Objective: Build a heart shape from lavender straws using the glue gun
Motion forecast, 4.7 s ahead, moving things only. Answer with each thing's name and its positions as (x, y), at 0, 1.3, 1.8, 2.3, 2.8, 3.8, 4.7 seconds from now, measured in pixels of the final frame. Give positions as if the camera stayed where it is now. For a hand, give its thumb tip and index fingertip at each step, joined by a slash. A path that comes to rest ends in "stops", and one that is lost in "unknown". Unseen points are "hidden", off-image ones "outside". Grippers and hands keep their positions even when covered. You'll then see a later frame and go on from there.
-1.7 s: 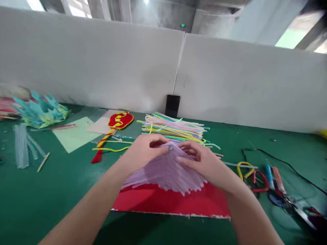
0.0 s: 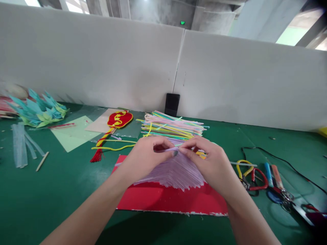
left hand: (175, 151)/(176, 154) (174, 148)/(175, 147) (168, 139)/(169, 139) (163, 135)/(168, 133) (163, 132)/(168, 131) (158, 138)/(159, 137) (164, 133)/(161, 133)
right hand: (183, 148)/(181, 152) (179, 155)/(179, 143) (178, 155)/(179, 143) (182, 154)/(184, 141) (179, 156)/(181, 143) stops

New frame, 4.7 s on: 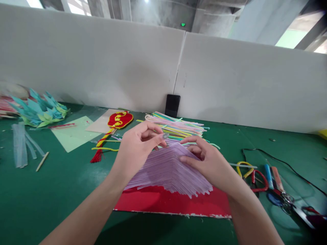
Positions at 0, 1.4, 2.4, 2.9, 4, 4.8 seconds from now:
left hand: (165, 134)/(162, 134) (171, 145)/(174, 147) (168, 147)/(172, 150) (173, 146)/(174, 149) (170, 143)/(169, 147) (176, 151)/(177, 154)
right hand: (180, 156)/(180, 145) (177, 151)/(177, 149) (176, 153)/(177, 151) (179, 155)/(180, 155) (185, 147)/(182, 146) (183, 149)/(182, 150)

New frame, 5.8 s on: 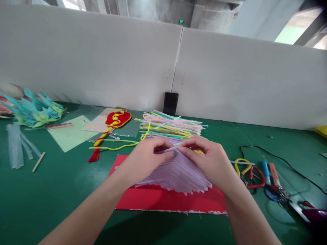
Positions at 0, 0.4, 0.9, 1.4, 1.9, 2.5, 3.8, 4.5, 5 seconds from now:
lavender straw chevron assembly: (174, 171) (173, 171) (168, 167) (171, 168) stops
left hand: (176, 152)/(176, 154) (174, 151)/(174, 153) (168, 139)/(170, 137) (172, 149)/(170, 148) (172, 153)/(174, 152) (172, 154)/(175, 152) (176, 156)/(173, 158) (175, 154)/(176, 156) (174, 155)/(171, 154)
right hand: (180, 148)/(178, 150) (180, 149)/(178, 151) (178, 153)/(179, 159) (183, 149)/(185, 158) (182, 150)/(183, 158) (181, 151)/(181, 159) (181, 153)/(179, 157) (180, 155)/(179, 154) (180, 157)/(179, 151)

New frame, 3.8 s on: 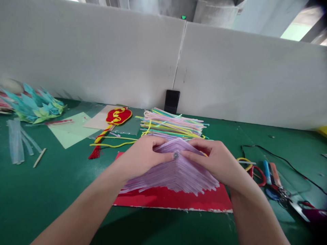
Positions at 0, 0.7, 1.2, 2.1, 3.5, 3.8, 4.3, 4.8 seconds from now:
lavender straw chevron assembly: (175, 169) (175, 168) (173, 167) (169, 163) (172, 170) (172, 163) (170, 173) (170, 175)
left hand: (177, 154)/(174, 156) (177, 152)/(177, 153) (175, 153)/(172, 151) (172, 142)/(170, 142) (173, 145)/(175, 140) (159, 125)/(166, 129) (172, 149)/(174, 147) (177, 151)/(176, 150)
right hand: (182, 151)/(180, 155) (182, 153)/(180, 152) (181, 155)/(180, 149) (182, 151)/(180, 147) (198, 137)/(191, 136) (198, 132)/(196, 133) (200, 132)/(198, 134) (184, 150)/(183, 152)

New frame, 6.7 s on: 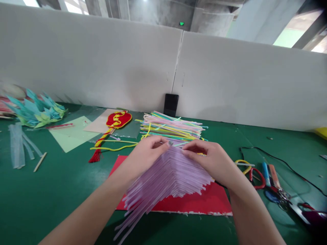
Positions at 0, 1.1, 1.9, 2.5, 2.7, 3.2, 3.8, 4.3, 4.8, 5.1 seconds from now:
lavender straw chevron assembly: (169, 177) (169, 174) (168, 175) (169, 175) (168, 174) (168, 174) (168, 173) (165, 171) (166, 174) (162, 167)
left hand: (171, 143)/(170, 149) (171, 145)/(171, 149) (171, 146)/(169, 153) (175, 148)/(173, 153) (171, 145)/(168, 154) (171, 144)/(165, 154) (169, 142)/(167, 150) (168, 141)/(165, 148) (172, 148)/(178, 148) (163, 137)/(165, 136)
right hand: (184, 151)/(182, 153) (185, 149)/(183, 151) (180, 155)/(177, 155) (180, 153)/(178, 155) (180, 154)/(179, 156) (181, 152)/(178, 153) (182, 151)/(180, 153) (181, 155)/(178, 152) (180, 155)/(178, 153) (189, 146)/(189, 141)

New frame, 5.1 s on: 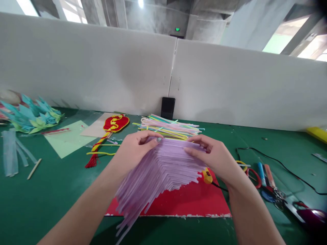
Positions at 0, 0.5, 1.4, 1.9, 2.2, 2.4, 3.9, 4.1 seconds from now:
lavender straw chevron assembly: (159, 170) (161, 171) (160, 170) (160, 171) (160, 171) (161, 171) (161, 178) (162, 181)
left hand: (159, 140)/(162, 140) (160, 141)/(160, 143) (159, 139)/(158, 142) (158, 138)/(159, 139) (160, 138)/(160, 138) (160, 138)/(159, 140) (162, 148)/(170, 141) (166, 149)/(170, 147)
right hand: (185, 149)/(185, 144) (187, 144)/(187, 141) (184, 145)/(184, 144) (185, 144)/(185, 143) (186, 143)/(185, 144) (189, 141)/(186, 145) (177, 147)/(176, 148) (177, 148)/(175, 150)

